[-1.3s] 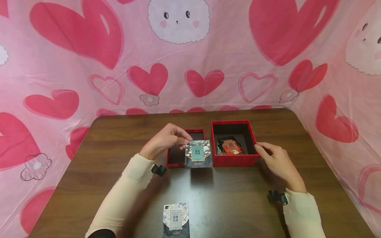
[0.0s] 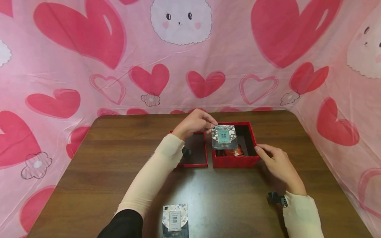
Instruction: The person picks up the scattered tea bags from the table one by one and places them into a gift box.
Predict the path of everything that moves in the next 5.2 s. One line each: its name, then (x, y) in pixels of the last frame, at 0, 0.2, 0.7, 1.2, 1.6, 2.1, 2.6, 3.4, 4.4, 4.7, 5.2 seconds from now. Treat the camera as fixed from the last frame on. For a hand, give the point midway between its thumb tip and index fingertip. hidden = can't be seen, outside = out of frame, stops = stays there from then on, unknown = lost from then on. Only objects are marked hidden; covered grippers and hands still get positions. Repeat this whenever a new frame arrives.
tea bag packet with teal label: (224, 138) (228, 136) (229, 135) (229, 150) stops
left hand: (216, 127) (219, 125) (221, 125) (222, 125) (219, 127) (211, 133) (202, 141) (194, 154) (172, 180) (169, 189) (166, 202)

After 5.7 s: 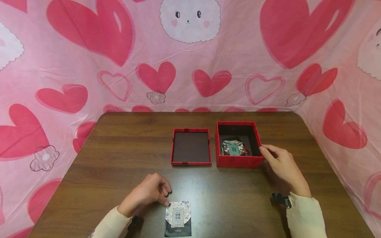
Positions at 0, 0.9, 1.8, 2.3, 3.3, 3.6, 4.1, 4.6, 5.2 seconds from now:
white and black tea bag packet: (178, 219) (178, 217) (177, 215) (180, 209) (182, 203) (184, 196) (194, 185) (203, 174) (212, 160)
left hand: (169, 203) (170, 208) (168, 205) (166, 203) (176, 192) (178, 185) (187, 173) (197, 162) (205, 150)

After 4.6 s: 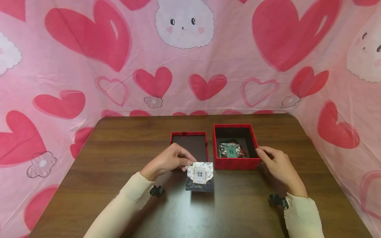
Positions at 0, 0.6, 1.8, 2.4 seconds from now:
white and black tea bag packet: (200, 176) (209, 162) (224, 140) (229, 137)
left hand: (194, 165) (202, 152) (217, 130) (221, 127)

